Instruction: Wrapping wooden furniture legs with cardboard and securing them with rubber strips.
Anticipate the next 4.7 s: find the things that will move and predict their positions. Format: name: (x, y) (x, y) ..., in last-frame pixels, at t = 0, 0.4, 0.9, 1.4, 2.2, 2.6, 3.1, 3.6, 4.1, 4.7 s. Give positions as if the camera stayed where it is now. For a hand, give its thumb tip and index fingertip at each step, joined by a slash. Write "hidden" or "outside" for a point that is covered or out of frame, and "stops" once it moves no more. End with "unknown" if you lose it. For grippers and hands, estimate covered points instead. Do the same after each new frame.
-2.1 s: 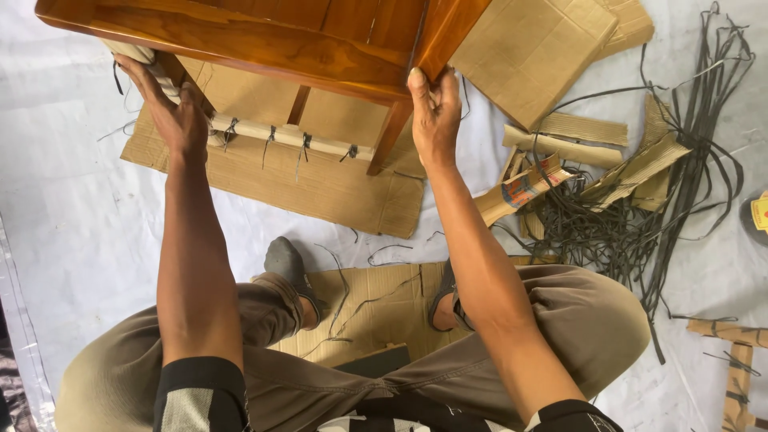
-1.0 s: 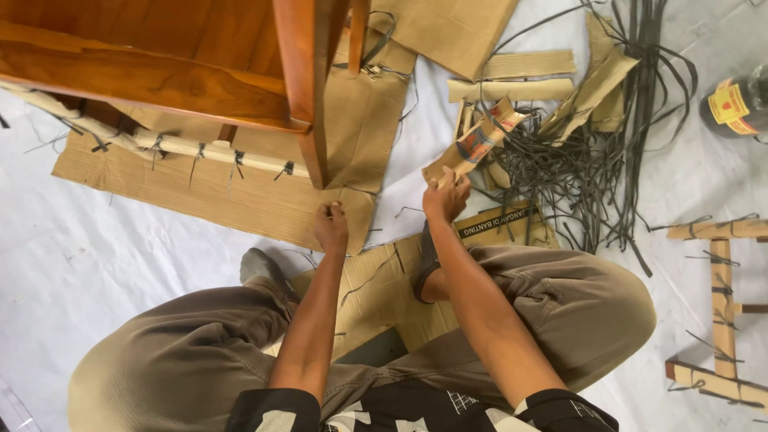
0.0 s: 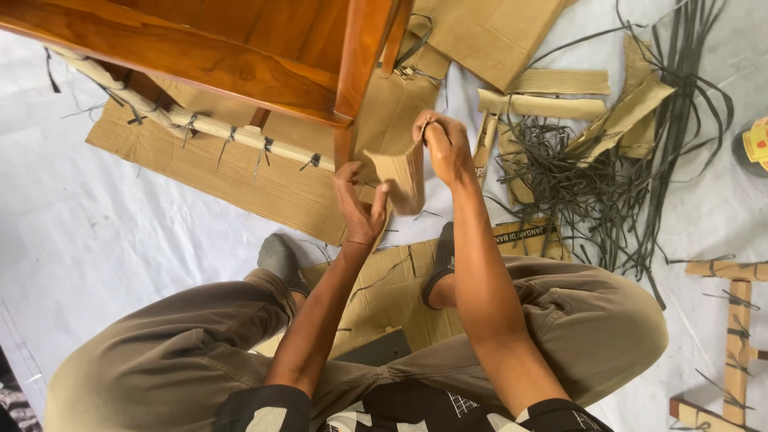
printed corrugated cardboard piece: (401, 172) (357, 145) (353, 145) (350, 144) (340, 146) (341, 156) stops
short black rubber strip: hidden hidden hidden hidden hidden hidden (506, 198) (500, 206) (447, 184) (430, 150)
left hand: (388, 181)/(361, 161) (361, 159)/(334, 144) (370, 157)/(329, 121) (370, 153)/(361, 130) (353, 149)/(346, 153) (372, 174)/(316, 155) (364, 202)/(356, 201) (420, 212)/(415, 211) (437, 169)/(438, 171) (374, 164)/(316, 158)
right hand: (424, 128)/(414, 141) (382, 125)/(371, 123) (346, 149)/(366, 111) (345, 152)/(360, 119) (338, 156)/(356, 121) (403, 159)/(411, 153) (487, 206)/(486, 199) (483, 208)/(483, 202) (434, 175)/(437, 165) (428, 153)/(430, 158)

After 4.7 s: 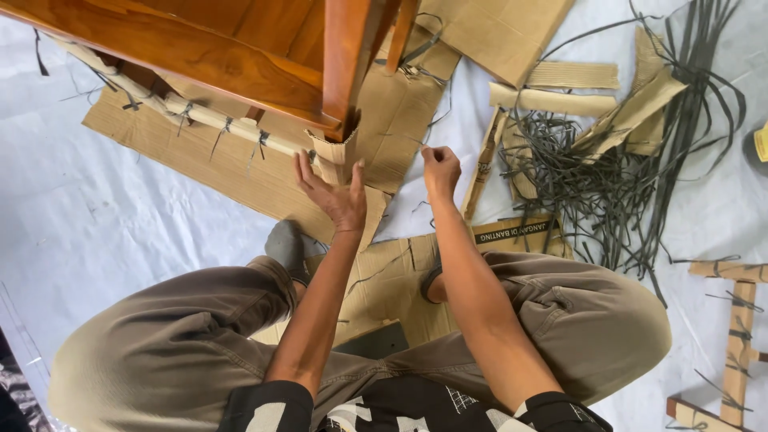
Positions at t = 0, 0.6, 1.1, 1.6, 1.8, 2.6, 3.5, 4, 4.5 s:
printed corrugated cardboard piece: (335, 156) (346, 147) (344, 146) (347, 146) (347, 146) (345, 146) (341, 154) (337, 155) (342, 141)
short black rubber strip: (426, 146) (371, 125) (362, 132) (360, 133) (361, 134) (323, 139) (324, 143) (314, 140) (326, 146)
left hand: (366, 159)/(306, 151) (369, 138)/(334, 131) (358, 143)/(334, 119) (352, 158)/(333, 112) (360, 164)/(326, 111) (319, 135)/(328, 126) (327, 133)/(319, 114) (315, 125)/(312, 130) (330, 145)/(326, 150)
right hand: (424, 149)/(426, 154) (371, 129)/(372, 132) (337, 160)/(351, 114) (333, 160)/(340, 119) (333, 162)/(336, 117) (319, 149)/(336, 116) (322, 156)/(336, 118) (319, 145)/(340, 113) (313, 138)/(340, 109)

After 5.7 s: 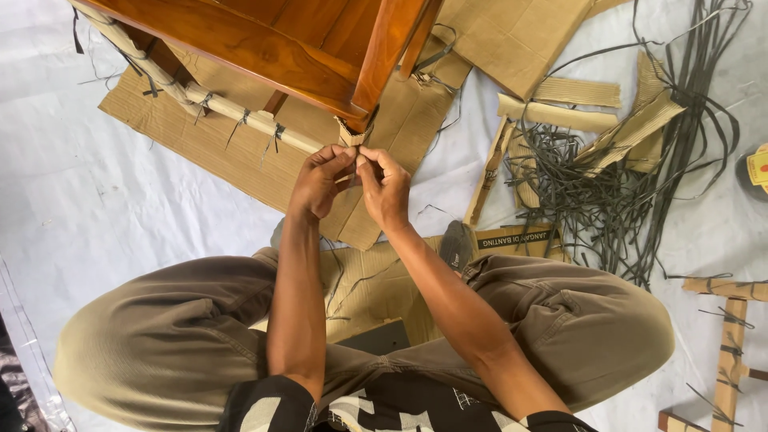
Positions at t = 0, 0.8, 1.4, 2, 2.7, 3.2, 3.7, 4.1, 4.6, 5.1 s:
short black rubber strip: (358, 151) (359, 174) (357, 170) (358, 154) (356, 149) (353, 139) (346, 131) (349, 143) (337, 144) (346, 139)
left hand: (355, 149)/(353, 157) (362, 152)/(361, 151) (367, 149)/(366, 144) (374, 171)/(370, 164) (355, 147)/(354, 154) (349, 142)/(350, 147) (349, 147)/(352, 142) (357, 162)/(352, 152) (308, 136)/(327, 133) (306, 118)/(318, 129)
right hand: (358, 159)/(355, 150) (368, 158)/(366, 157) (382, 150)/(378, 147) (362, 150)/(362, 147) (360, 154)/(356, 150) (358, 150)/(359, 152) (363, 152)/(356, 149) (353, 153)/(352, 152) (349, 153)/(340, 147) (358, 151)/(351, 144)

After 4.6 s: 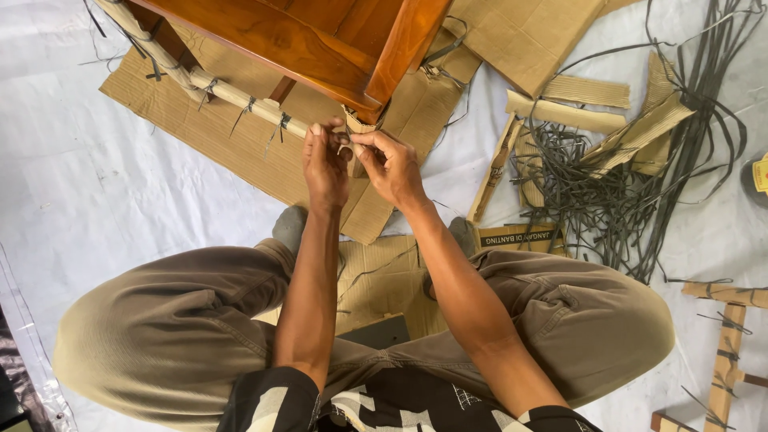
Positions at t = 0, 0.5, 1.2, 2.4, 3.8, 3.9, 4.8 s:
short black rubber strip: (346, 137) (354, 133) (366, 136) (360, 142) (369, 141) (372, 139) (364, 142)
left hand: (316, 128)/(335, 125) (314, 109)/(326, 121) (325, 137)/(343, 146) (349, 129)/(354, 150) (364, 144)/(366, 143) stops
right hand: (358, 146)/(350, 140) (367, 144)/(360, 136) (384, 137)/(381, 134) (369, 150)/(359, 141) (372, 147)/(376, 145) (372, 144)/(372, 143) (370, 154)/(364, 148)

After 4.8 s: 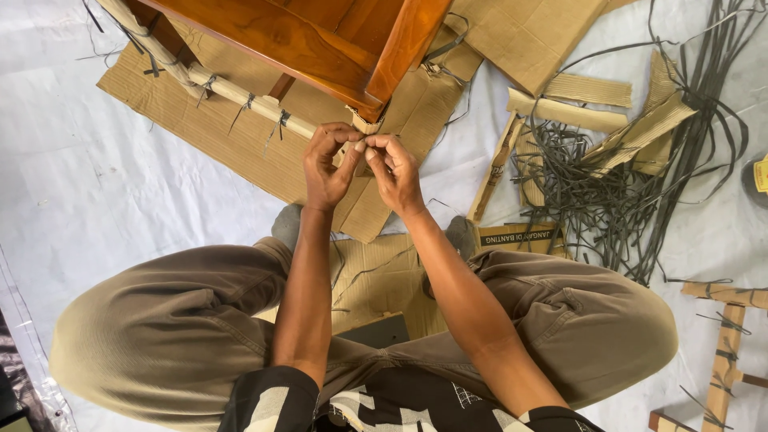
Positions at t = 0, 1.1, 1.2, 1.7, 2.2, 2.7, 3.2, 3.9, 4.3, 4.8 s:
short black rubber strip: hidden hidden hidden hidden hidden (530, 213) (458, 165) (423, 173) (417, 182) (389, 169)
left hand: (362, 140)/(361, 138) (362, 127)/(356, 136) (366, 130)/(361, 135) (429, 163)/(417, 150) (447, 225)/(443, 223) (438, 232)/(436, 230) (415, 183)/(416, 192) (406, 207)/(406, 215) (403, 225)/(405, 225) (397, 168)/(396, 162)
right hand: (369, 151)/(363, 145) (369, 154)/(368, 156) (366, 159)/(367, 160) (401, 160)/(398, 162) (509, 198)/(518, 196) (515, 216)/(521, 211) (420, 195)/(418, 197) (417, 171)/(409, 169) (422, 159)/(418, 161) (403, 190)/(401, 190)

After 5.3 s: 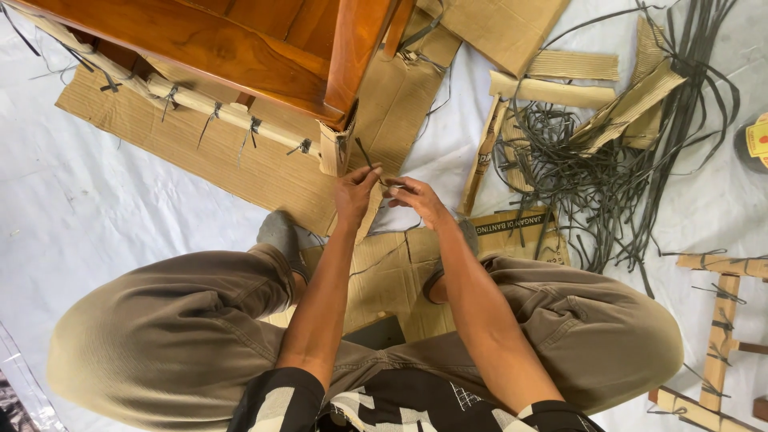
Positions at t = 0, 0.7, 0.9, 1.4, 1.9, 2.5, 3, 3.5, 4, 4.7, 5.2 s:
short black rubber strip: (373, 169) (362, 126) (359, 127) (367, 132) (343, 182) (348, 182) (343, 163) (339, 163) (337, 163) (339, 145) (323, 139)
left hand: (382, 169)/(377, 165) (316, 129)/(322, 114) (322, 129)/(331, 132) (314, 146)/(311, 153) (334, 157)/(337, 161) (348, 165)/(345, 168) (355, 169)/(351, 168) (354, 175)/(350, 172) (339, 174)/(338, 172) (335, 155)/(336, 157) (338, 161)/(336, 152)
right hand: (386, 189)/(384, 182) (364, 127)/(358, 118) (358, 122)/(349, 121) (374, 132)/(373, 133) (354, 167)/(351, 164) (352, 184)/(350, 185) (344, 166)/(347, 161) (339, 164)/(339, 162) (350, 165)/(336, 161) (344, 161)/(348, 157) (345, 164)/(339, 160)

